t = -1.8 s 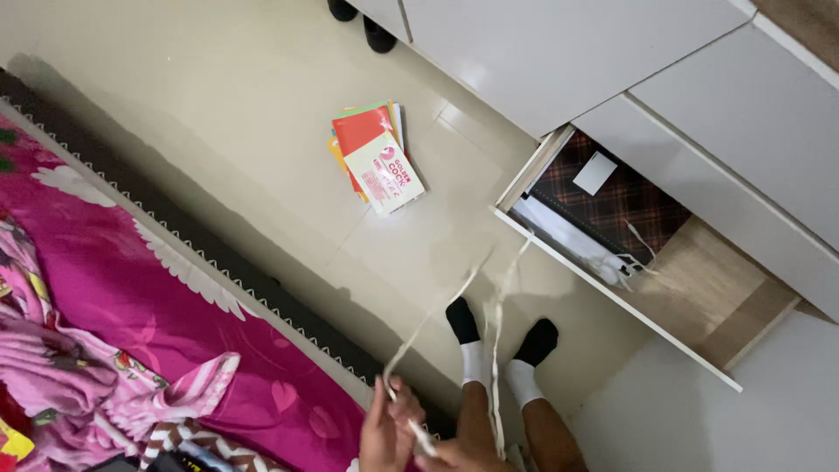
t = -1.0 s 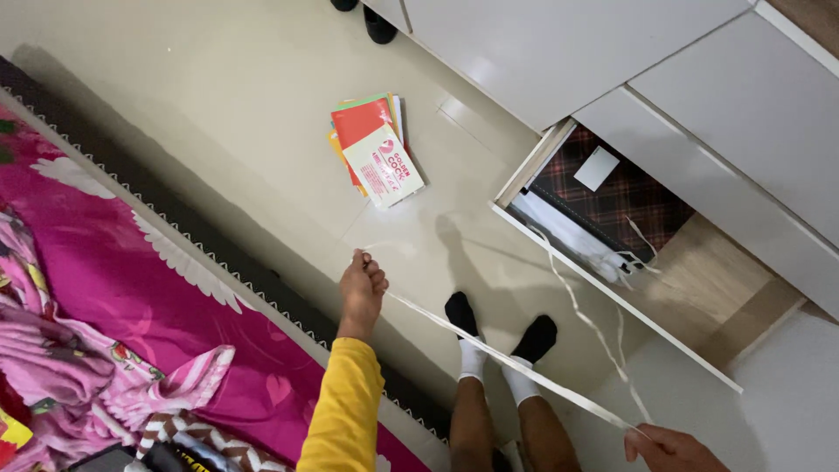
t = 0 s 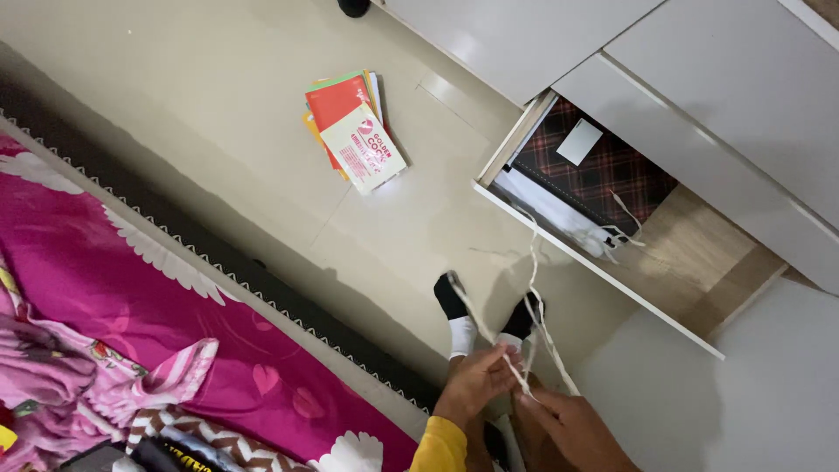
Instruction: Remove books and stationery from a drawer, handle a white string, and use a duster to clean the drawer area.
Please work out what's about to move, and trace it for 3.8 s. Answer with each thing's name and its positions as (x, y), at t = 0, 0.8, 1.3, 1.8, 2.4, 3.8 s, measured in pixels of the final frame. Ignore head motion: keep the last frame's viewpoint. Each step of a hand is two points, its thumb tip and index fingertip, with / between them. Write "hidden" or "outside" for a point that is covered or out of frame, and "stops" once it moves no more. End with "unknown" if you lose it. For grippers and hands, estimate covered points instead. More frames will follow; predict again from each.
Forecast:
white flat string: (519, 376) (489, 395) (419, 369) (373, 394) (383, 363) (369, 323)
left hand: (499, 342)/(512, 352) (464, 346)/(477, 350) (375, 349)/(405, 354) (312, 352)/(322, 362) (238, 318)/(257, 329) (360, 335)/(374, 339)
right hand: (529, 402)/(524, 403) (505, 424)/(506, 423) (407, 393)/(407, 384) (384, 407)/(393, 411) (482, 383)/(490, 385) (484, 366)/(476, 303)

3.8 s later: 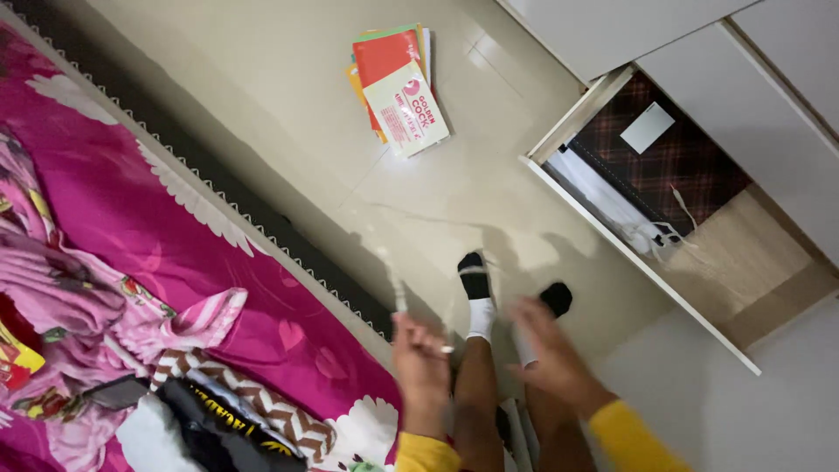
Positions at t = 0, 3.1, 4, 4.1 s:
white flat string: (404, 308) (480, 323) (491, 242) (469, 256)
left hand: (393, 320)/(407, 326) (371, 240)/(386, 234) (431, 274)/(447, 268) (443, 267)/(462, 257)
right hand: (513, 367)/(513, 303) (605, 394)/(610, 373) (500, 270)/(490, 260) (481, 293)/(477, 276)

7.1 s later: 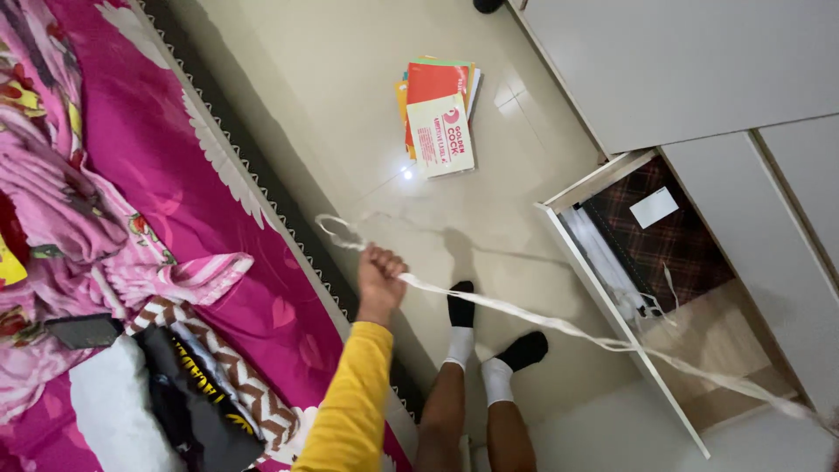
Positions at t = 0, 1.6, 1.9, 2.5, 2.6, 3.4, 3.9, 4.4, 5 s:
white flat string: (564, 328) (493, 354) (507, 336) (514, 267) (515, 270) (508, 284) (504, 292) (537, 306) (598, 291)
left hand: (371, 243)/(373, 260) (368, 230)/(370, 250) (370, 222)/(373, 249) (533, 318)/(523, 316) (531, 323)/(519, 323) (495, 282)/(513, 304) (497, 297)/(518, 313) (523, 285)/(544, 307) (529, 309)/(574, 330)

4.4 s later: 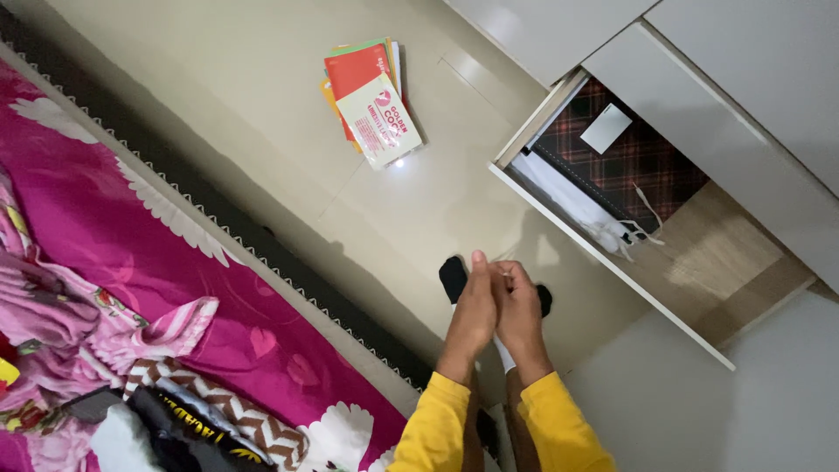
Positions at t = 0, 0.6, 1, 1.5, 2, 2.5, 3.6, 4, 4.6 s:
white flat string: (502, 273) (547, 245) (573, 303) (580, 337) (543, 293) (555, 267) (591, 321) (572, 318) (546, 323)
left hand: (477, 255)/(510, 272) (495, 277)/(548, 287) (493, 230)/(497, 254) (401, 253)/(406, 271) (435, 247)/(490, 249) (548, 267)/(517, 245) (495, 258)/(530, 280) (501, 265)/(530, 266) (614, 301)/(599, 280)
right hand: (488, 274)/(487, 273) (598, 209)/(575, 224) (689, 292)/(685, 322) (828, 375)/(806, 380) (615, 291)/(600, 303) (550, 260)/(536, 264) (696, 313)/(676, 313) (628, 267)/(599, 276) (584, 288)/(568, 284)

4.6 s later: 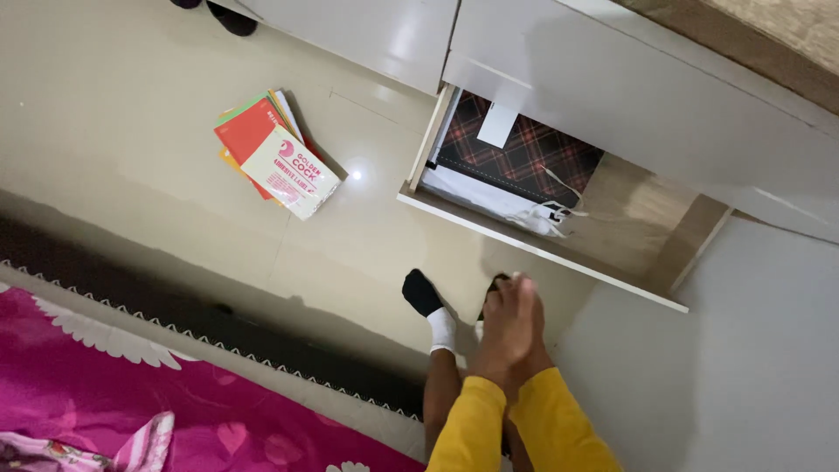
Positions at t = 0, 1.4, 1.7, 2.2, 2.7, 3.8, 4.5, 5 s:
white flat string: (485, 328) (618, 315) (815, 421) (684, 402) (540, 314) outside hidden hidden
white flat string: (548, 211) (557, 261) (674, 401) (547, 385) (509, 260) (592, 342) hidden hidden
left hand: (532, 292)/(520, 269) (558, 307)/(542, 257) outside/(717, 403) (542, 421)/(526, 387) (483, 287)/(482, 273) outside unknown
right hand: (512, 278)/(500, 277) (593, 289)/(590, 281) (802, 355)/(750, 343) (650, 347)/(641, 351) (527, 265)/(548, 260) outside/(788, 469) unknown

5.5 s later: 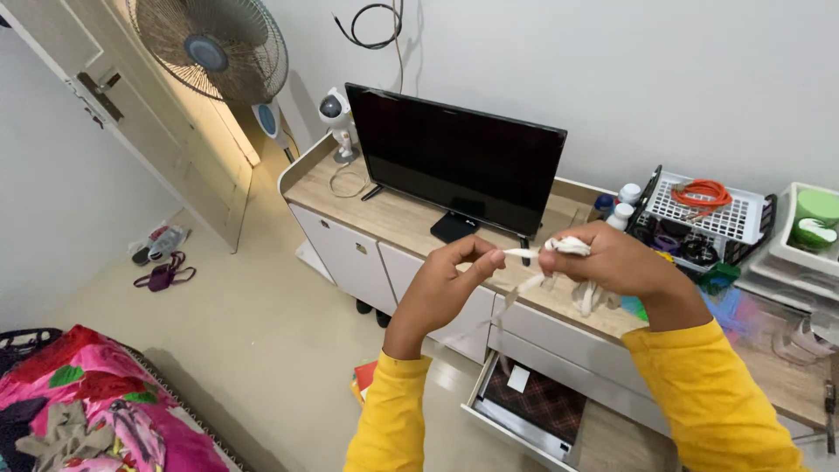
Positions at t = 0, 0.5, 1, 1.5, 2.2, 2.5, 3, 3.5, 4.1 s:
white flat string: (581, 275) (559, 265) (532, 242) (518, 220) (522, 229) (529, 218) (526, 288) (531, 292) (477, 278)
white flat string: (518, 269) (501, 247) (497, 228) (477, 235) (482, 246) (496, 238) (469, 236) (447, 240) (454, 280)
left hand: (499, 256)/(499, 263) (488, 242)/(486, 241) (492, 241)/(493, 245) (507, 251)/(502, 245) (496, 256)/(482, 249) (478, 259)/(479, 280) (423, 198)/(420, 235) (432, 206)/(424, 242) (444, 216)/(431, 242)
right hand: (543, 261)/(540, 270) (525, 232)/(519, 253) (531, 190)/(521, 224) (494, 198)/(496, 224) (532, 157)/(520, 186) (546, 151)/(533, 180) (550, 227)/(532, 248) (525, 250)/(504, 262) (452, 273)/(451, 280)

